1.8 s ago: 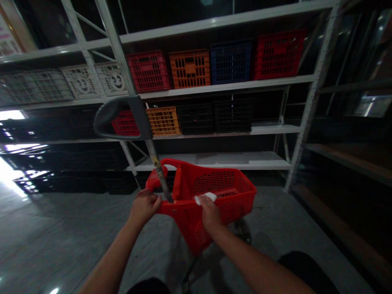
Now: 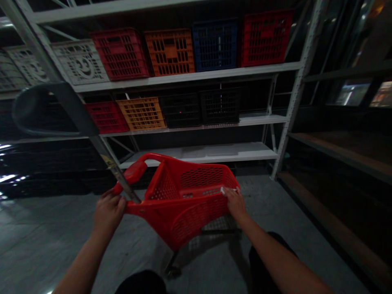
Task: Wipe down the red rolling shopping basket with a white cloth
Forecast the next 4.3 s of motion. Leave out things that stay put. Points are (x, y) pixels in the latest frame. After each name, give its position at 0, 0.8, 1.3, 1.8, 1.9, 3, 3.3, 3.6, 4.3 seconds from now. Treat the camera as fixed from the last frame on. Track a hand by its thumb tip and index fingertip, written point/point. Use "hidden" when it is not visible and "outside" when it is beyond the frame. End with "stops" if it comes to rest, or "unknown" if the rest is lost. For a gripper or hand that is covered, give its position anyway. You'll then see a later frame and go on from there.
red plastic shopping cart: (184, 200) (184, 203) (184, 204) (182, 204) (181, 210) stops
white cloth: (225, 191) (189, 202) (208, 202) (236, 202) (212, 213) (199, 282) (195, 274) (187, 259) (182, 255)
left hand: (126, 197)/(124, 205) (122, 202)/(123, 210) (119, 204)/(119, 211) (115, 210)/(106, 199) (148, 230)/(136, 216) (200, 271)/(202, 269) (188, 270)/(191, 255) (184, 253)/(179, 256) (182, 252)/(181, 249)
right hand: (229, 197)/(221, 190) (195, 209)/(186, 200) (216, 208)/(205, 203) (243, 207)/(234, 197) (221, 221)/(211, 211) (177, 195)/(180, 195) (178, 194)/(181, 195) (179, 205)/(181, 205) (180, 250)/(178, 240)

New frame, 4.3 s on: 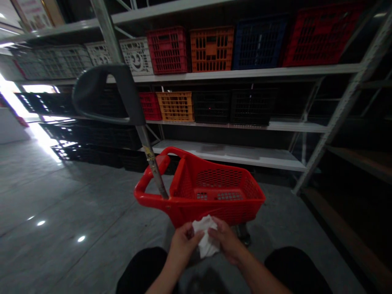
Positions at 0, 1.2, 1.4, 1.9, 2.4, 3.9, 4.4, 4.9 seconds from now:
red plastic shopping cart: (205, 196) (206, 196) (206, 196) (206, 194) (198, 193) (198, 181) (198, 185) (198, 190)
white cloth: (206, 235) (194, 196) (174, 194) (190, 190) (219, 198) (225, 206) (213, 213) (236, 188)
left hand: (205, 233)/(203, 231) (173, 186)/(166, 189) (173, 184)/(167, 187) (172, 182)/(167, 184) (163, 177)/(158, 179) (196, 189)/(182, 182) unknown
right hand: (207, 230)/(203, 222) (201, 204)/(193, 191) (179, 198)/(172, 187) (197, 197)/(191, 185) (228, 206)/(218, 193) (232, 213)/(223, 203) (215, 225)/(208, 213) (244, 194)/(235, 185)

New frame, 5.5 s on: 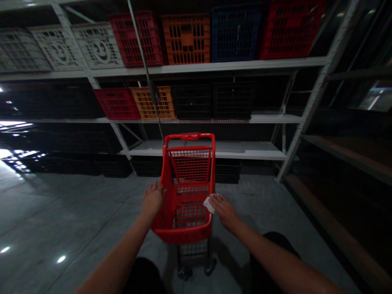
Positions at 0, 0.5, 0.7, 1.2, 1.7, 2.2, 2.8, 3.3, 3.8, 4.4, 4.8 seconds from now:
red plastic shopping cart: (186, 193) (187, 190) (187, 190) (186, 191) (185, 195) (183, 197) (184, 196) (183, 198) (176, 197) stops
white cloth: (209, 203) (204, 196) (199, 211) (201, 196) (209, 181) (187, 201) (178, 205) (236, 157) (216, 177) (222, 179) (223, 176)
left hand: (166, 191)/(166, 186) (187, 217)/(187, 225) (183, 218)/(184, 224) (177, 221)/(179, 228) (160, 228)/(161, 238) (175, 221)/(171, 221) (168, 222)/(163, 223) (157, 222)/(153, 222) (194, 189)/(194, 187) (207, 182)/(203, 185) (207, 184)/(203, 187)
right hand: (218, 210)/(209, 202) (211, 201)/(202, 196) (199, 222)/(192, 213) (199, 206)/(193, 198) (214, 186)/(206, 179) (187, 216)/(179, 207) (179, 215)/(174, 204) (239, 165)/(232, 157) (215, 189)/(209, 179) (219, 189)/(223, 178) (218, 187)/(222, 176)

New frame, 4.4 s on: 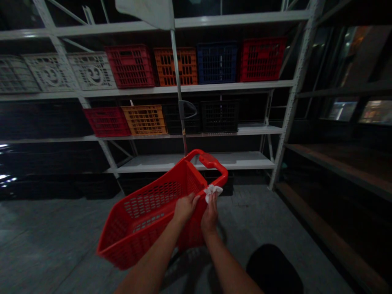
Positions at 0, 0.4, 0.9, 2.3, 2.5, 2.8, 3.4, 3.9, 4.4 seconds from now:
red plastic shopping cart: (167, 212) (165, 215) (161, 221) (160, 214) (161, 213) (163, 211) (163, 210) stops
white cloth: (213, 193) (213, 190) (219, 177) hidden (202, 178) (199, 204) (202, 172) (201, 173) (199, 173)
left hand: (199, 196)/(195, 201) (198, 198)/(195, 203) (196, 204)/(192, 210) (200, 213)/(195, 205) (205, 210)/(195, 211) (203, 212)/(190, 204) (203, 211)/(196, 200) (202, 210)/(195, 206) (202, 217)/(192, 214)
right hand: (211, 203)/(214, 191) (209, 201)/(213, 190) (226, 180)/(219, 174) unknown

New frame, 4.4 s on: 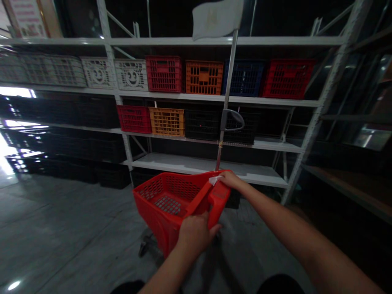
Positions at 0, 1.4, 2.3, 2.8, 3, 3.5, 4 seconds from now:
red plastic shopping cart: (181, 207) (186, 204) (188, 202) (187, 203) (186, 203) (184, 203) (182, 204)
white cloth: (214, 180) (224, 186) (215, 199) (215, 181) (209, 184) (213, 184) (215, 202)
left hand: (218, 225)/(207, 220) (202, 218)/(194, 216) (201, 201)/(193, 209) (194, 208)/(184, 207) (191, 207)/(179, 209) (185, 208)/(172, 212) (180, 208)/(168, 211)
right hand: (218, 178)/(216, 180) (227, 195)/(223, 184) (198, 219)/(210, 205) (219, 193)/(217, 184) (213, 186)/(210, 187) (219, 188)/(221, 190) (206, 190)/(210, 196)

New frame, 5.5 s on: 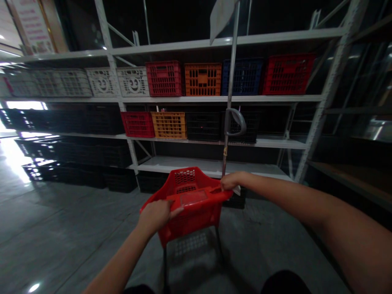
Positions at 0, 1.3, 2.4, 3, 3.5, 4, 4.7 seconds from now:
red plastic shopping cart: (188, 205) (191, 202) (188, 205) (202, 207) (206, 209) (202, 211) (199, 216)
white cloth: (236, 190) (229, 202) (203, 141) (200, 189) (198, 200) (188, 195) (175, 190)
left hand: (180, 207)/(168, 209) (223, 204)/(214, 207) (205, 213)/(197, 217) (194, 212)/(191, 215) (179, 206)/(177, 209) (186, 201)/(178, 202) (169, 213)/(163, 214)
right hand: (223, 188)/(226, 191) (236, 201)/(230, 196) (197, 143)/(200, 139) (199, 191)/(202, 185) (198, 197)/(197, 201) unknown

